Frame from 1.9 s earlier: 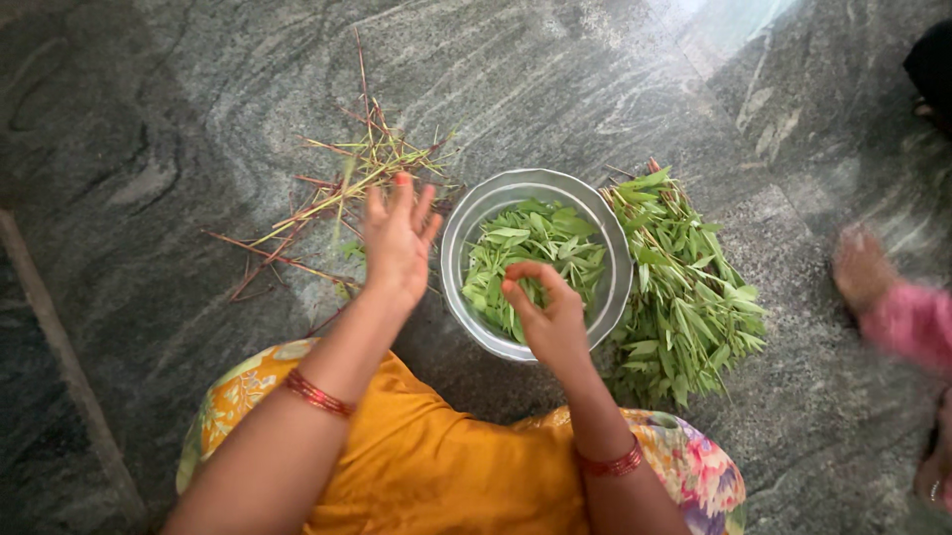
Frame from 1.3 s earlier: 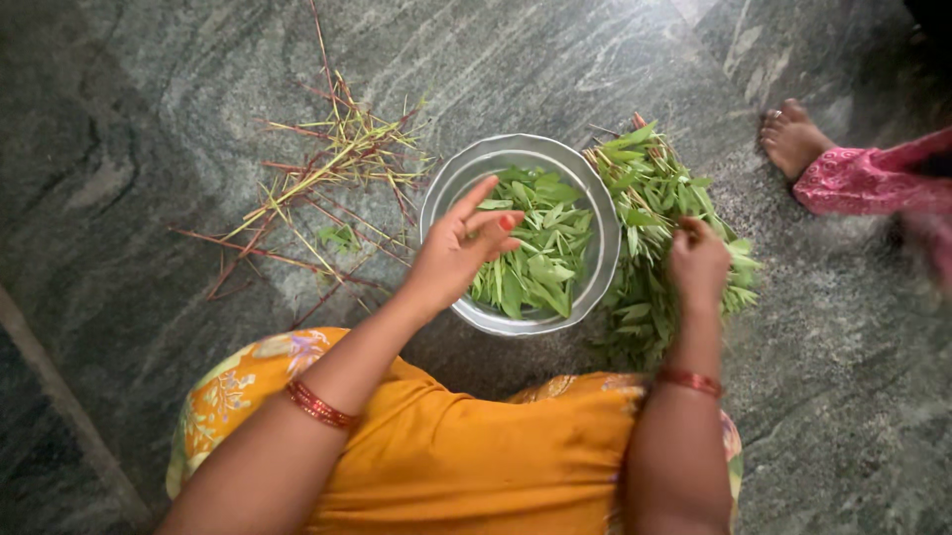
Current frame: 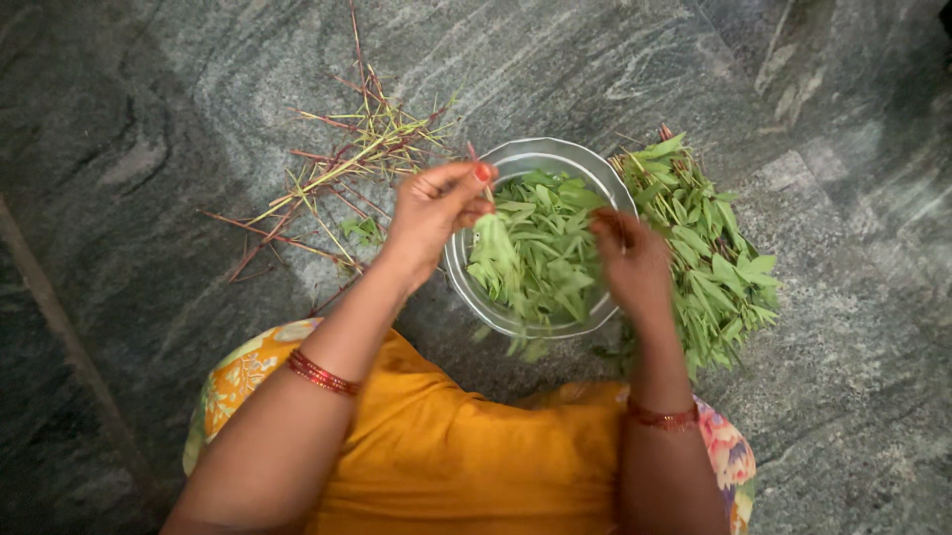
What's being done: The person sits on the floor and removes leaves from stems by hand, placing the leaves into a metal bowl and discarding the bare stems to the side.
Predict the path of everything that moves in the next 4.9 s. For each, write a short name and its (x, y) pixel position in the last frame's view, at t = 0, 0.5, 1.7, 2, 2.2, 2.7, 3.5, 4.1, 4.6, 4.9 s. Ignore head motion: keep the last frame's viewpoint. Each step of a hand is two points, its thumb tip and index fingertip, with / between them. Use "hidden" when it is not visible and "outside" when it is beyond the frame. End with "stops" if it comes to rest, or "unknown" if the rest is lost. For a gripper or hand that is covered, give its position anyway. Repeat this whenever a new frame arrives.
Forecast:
reddish leafy stem: (498, 238) (517, 266) (501, 234) (507, 232) (520, 235) (519, 263) (521, 249) (508, 252) (518, 259) (522, 253)
left hand: (481, 175)/(492, 176) (527, 218)/(530, 211) (488, 177)/(488, 174) (497, 180)/(496, 180) (504, 188)/(508, 184) (531, 226)/(531, 219) (535, 226)/(535, 222) (529, 212)/(527, 209) (542, 224)/(539, 221) (535, 214)/(533, 208)
right hand: (593, 222)/(592, 211) (539, 241)/(538, 230) (509, 257)/(515, 247) (522, 256)/(523, 231) (534, 244)/(533, 228) (557, 228)/(563, 233) (565, 237)/(544, 255) (539, 245)/(522, 259) (547, 246)/(535, 255) (564, 237)/(545, 238)

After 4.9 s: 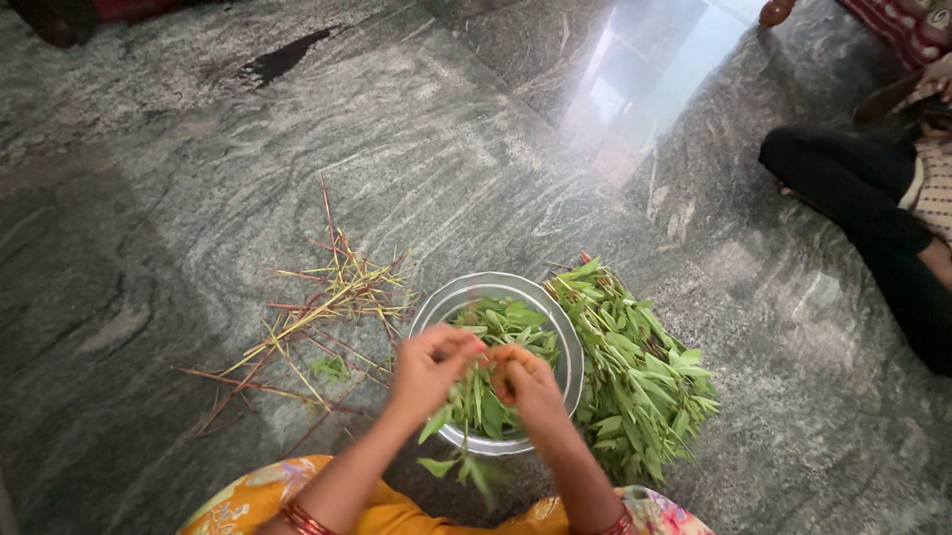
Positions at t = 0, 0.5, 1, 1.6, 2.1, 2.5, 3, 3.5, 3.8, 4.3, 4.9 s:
reddish leafy stem: (470, 380) (459, 347) (455, 345) (463, 343) (466, 353) (451, 337) (464, 335) (399, 286) (428, 303) (433, 312) (454, 311)
left hand: (476, 345)/(475, 341) (445, 312)/(443, 315) (440, 309)/(439, 318) (464, 329)/(450, 331) (474, 348)/(458, 342) (460, 328)/(438, 331) (464, 344)/(470, 340) (412, 310)/(417, 300) (441, 323)/(444, 317) (457, 338)/(462, 332) (464, 343)/(468, 336)
right hand: (505, 362)/(489, 365) (461, 388)/(465, 375) (468, 377)/(475, 357) (479, 362)/(480, 351) (503, 344)/(498, 350) (465, 386)/(464, 378) (483, 365)/(478, 374) (578, 327)/(574, 326) (476, 368)/(480, 354) (480, 369)/(480, 361) (495, 362)/(485, 378)

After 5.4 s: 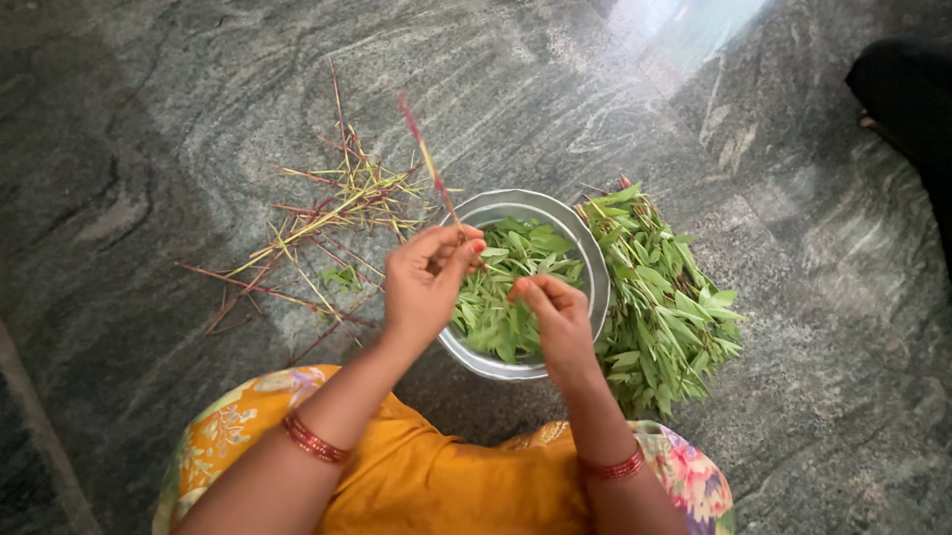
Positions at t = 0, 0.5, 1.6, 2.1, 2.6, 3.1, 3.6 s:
reddish leafy stem: (451, 211) (396, 182) (452, 181) (406, 189) (424, 180) (419, 204) (396, 207)
left hand: (473, 245)/(478, 235) (432, 224)/(432, 213) (488, 266)/(491, 263) (447, 235)/(453, 236) (483, 258)/(483, 254) (495, 275)/(497, 269) (477, 260)/(481, 255)
right hand: (523, 285)/(511, 299) (549, 274)/(552, 262) (502, 308)/(506, 301) (565, 300)/(568, 317) (498, 308)/(508, 295) (538, 307)/(540, 307) (504, 294)/(505, 283)

